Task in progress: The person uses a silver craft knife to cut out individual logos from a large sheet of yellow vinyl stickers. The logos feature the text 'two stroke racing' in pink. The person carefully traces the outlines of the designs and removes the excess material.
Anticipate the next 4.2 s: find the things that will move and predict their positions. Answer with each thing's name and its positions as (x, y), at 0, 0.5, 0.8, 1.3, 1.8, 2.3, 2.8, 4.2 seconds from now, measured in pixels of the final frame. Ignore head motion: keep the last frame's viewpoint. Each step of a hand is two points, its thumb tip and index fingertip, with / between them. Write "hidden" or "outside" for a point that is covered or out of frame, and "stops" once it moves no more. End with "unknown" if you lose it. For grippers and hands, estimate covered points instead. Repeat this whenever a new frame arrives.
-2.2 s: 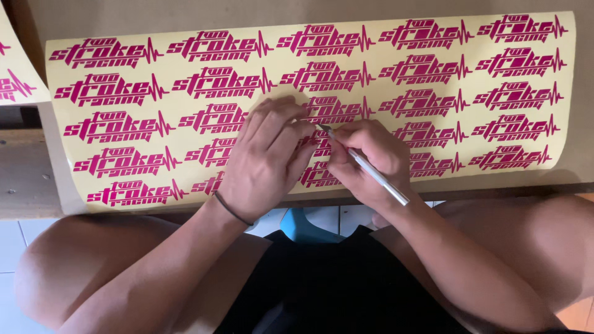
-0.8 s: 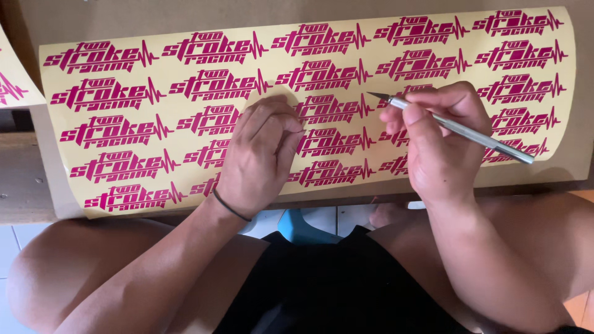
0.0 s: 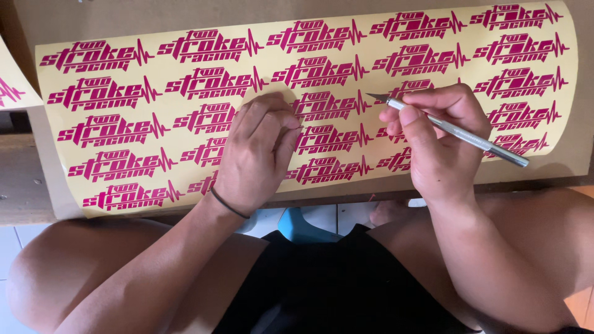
silver craft knife: (448, 128) (440, 134) (370, 186) (364, 191) (363, 191) (374, 178) (461, 146) (360, 149)
left hand: (296, 124)/(293, 127) (296, 126)/(293, 129) (293, 127)/(292, 132) (309, 156)/(306, 146) (308, 157)/(310, 149) (306, 149)/(305, 154) (303, 145)/(302, 150) (283, 129)/(282, 135)
right hand: (405, 106)/(409, 102) (397, 109)/(403, 104) (332, 167)/(341, 161) (331, 167)/(336, 164) (329, 168)/(335, 164) (335, 168)/(341, 163) (422, 125)/(428, 122) (335, 140)/(338, 121)

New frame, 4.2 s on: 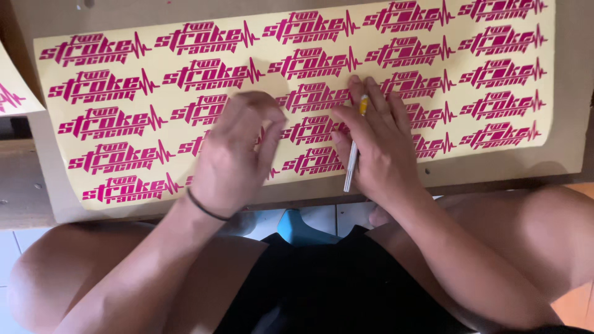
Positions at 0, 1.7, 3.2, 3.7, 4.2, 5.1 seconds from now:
silver craft knife: (356, 139) (391, 140) (345, 180) (349, 180) (348, 178) (366, 171)
large yellow sticker sheet with pink logos: (311, 98) (206, 111) stops
left hand: (282, 119)/(281, 124) outside (300, 142)/(296, 133) (301, 142)/(304, 131) (299, 139)/(297, 132) (291, 133)/(291, 136)
right hand: (332, 131)/(334, 112) (362, 133)/(360, 102) (316, 157)/(318, 156) (317, 159)/(320, 156) (317, 160)/(322, 157) (334, 153)/(339, 137)

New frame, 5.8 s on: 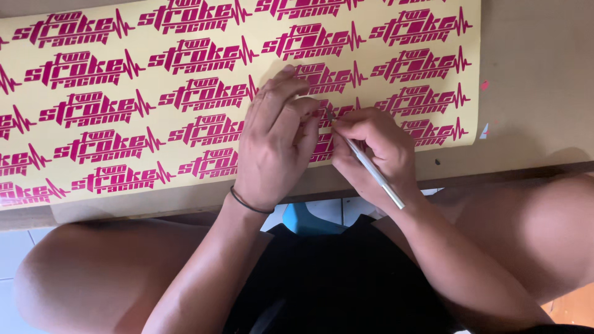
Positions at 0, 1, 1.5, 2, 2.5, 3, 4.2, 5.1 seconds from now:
silver craft knife: (366, 161) (374, 166) (405, 168) (393, 166) (389, 166) (415, 171) (376, 189) (377, 193)
left hand: (310, 109)/(317, 106) (317, 110)/(316, 114) (293, 103)/(295, 101) (342, 127)/(343, 114) (346, 122)/(350, 110) (328, 119)/(327, 118) (323, 156)/(323, 140) (316, 161)/(314, 152)
right hand: (336, 134)/(338, 130) (337, 145)/(340, 135) (365, 141)/(378, 126) (363, 136)/(366, 134) (359, 136)/(364, 130) (371, 152)/(379, 146) (341, 162)/(345, 164) (338, 173)/(341, 175)

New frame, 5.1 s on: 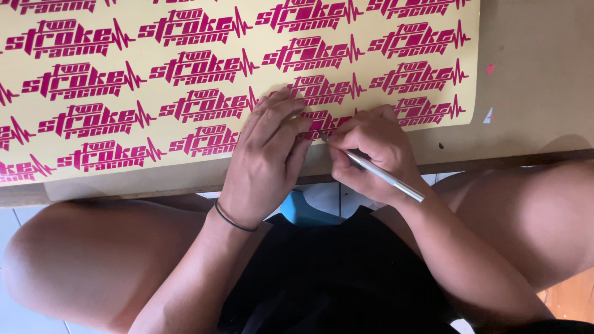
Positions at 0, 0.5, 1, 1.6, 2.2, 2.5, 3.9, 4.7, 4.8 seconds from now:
silver craft knife: (372, 168) (372, 168) (442, 147) (401, 163) (398, 164) (420, 160) (356, 182) (361, 177) (365, 176)
left hand: (310, 134)/(308, 125) (309, 132)/(315, 125) (295, 120)/(300, 124) (347, 119)/(347, 110) (347, 120)/(351, 116) (344, 118)/(342, 119) (300, 143)/(299, 137) (301, 146)/(303, 137) (302, 142)/(299, 144)
right hand: (332, 148)/(336, 150) (332, 147)/(335, 150) (400, 121)/(409, 110) (367, 133)/(370, 133) (364, 133)/(366, 135) (374, 138)/(382, 136) (321, 158)/(324, 156) stops

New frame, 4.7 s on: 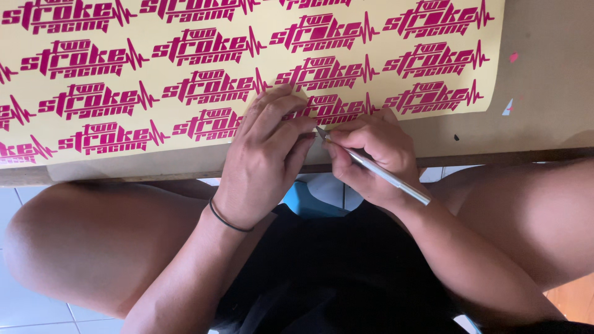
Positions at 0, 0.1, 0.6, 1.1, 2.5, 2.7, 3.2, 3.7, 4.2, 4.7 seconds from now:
silver craft knife: (372, 166) (377, 165) (441, 146) (514, 121) (391, 157) (385, 155) (383, 153) (392, 146) (383, 147) (409, 137)
left hand: (311, 133)/(313, 123) (312, 128)/(309, 130) (304, 121)/(302, 129) (304, 120)/(302, 128) (317, 118)/(317, 108) (317, 118)/(316, 108) (319, 117)/(318, 107) (321, 112)/(315, 121) (316, 114)/(318, 105) (315, 107)/(313, 111)
right hand: (329, 148)/(335, 142) (330, 150)/(336, 146) (392, 123)/(395, 120) (487, 82)/(476, 81) (350, 133)/(357, 126) (346, 131)/(351, 125) (343, 130)/(346, 125) (346, 134)/(349, 125) (344, 129)/(347, 122) (363, 126)/(360, 117)

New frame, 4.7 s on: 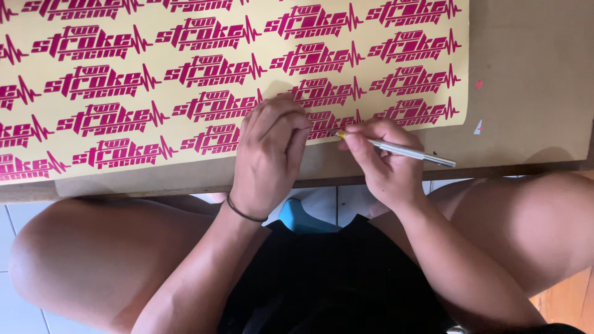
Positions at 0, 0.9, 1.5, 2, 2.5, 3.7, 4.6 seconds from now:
silver craft knife: (392, 148) (424, 110) (371, 102) (361, 109) (358, 108) (360, 99) (374, 96)
left hand: (308, 124)/(307, 127) (285, 118)/(284, 118) (283, 95)/(283, 94) (310, 80)/(305, 63) (306, 71)/(304, 63) (308, 66)/(303, 48) (304, 58)/(301, 63)
right hand: (351, 139)/(348, 132) (393, 89)/(391, 59) (349, 81)/(344, 66) (332, 90)/(333, 85) (326, 91)/(333, 88) (333, 82)/(338, 73) (340, 86)/(341, 88)

